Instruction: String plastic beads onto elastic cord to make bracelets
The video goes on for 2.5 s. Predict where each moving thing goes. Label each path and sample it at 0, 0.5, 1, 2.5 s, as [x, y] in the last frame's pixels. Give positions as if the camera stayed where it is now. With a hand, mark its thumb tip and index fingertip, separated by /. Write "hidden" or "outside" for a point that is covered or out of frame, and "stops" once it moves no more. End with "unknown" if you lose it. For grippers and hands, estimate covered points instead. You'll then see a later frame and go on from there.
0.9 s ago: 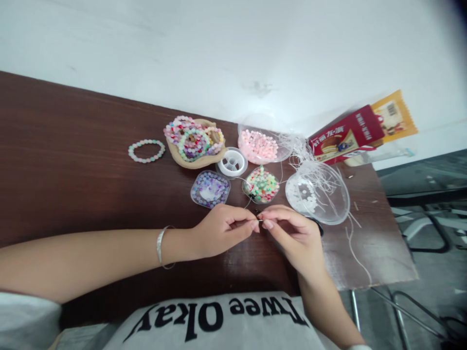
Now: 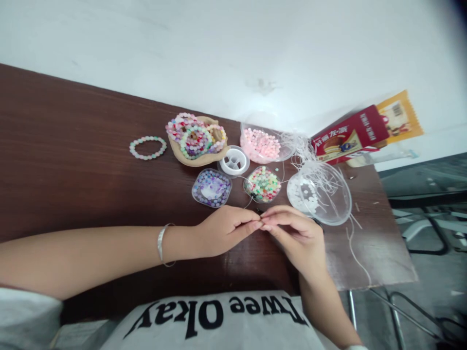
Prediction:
thin elastic cord with beading needle: [260, 223] [253, 203] [254, 211] [263, 219]
left hand: [261, 226]/[260, 236] [261, 225]/[269, 231] [260, 223]/[262, 223] [257, 227]/[259, 235]
right hand: [265, 226]/[263, 224] [273, 195]/[267, 196] [268, 193]/[269, 195] [268, 220]/[266, 212]

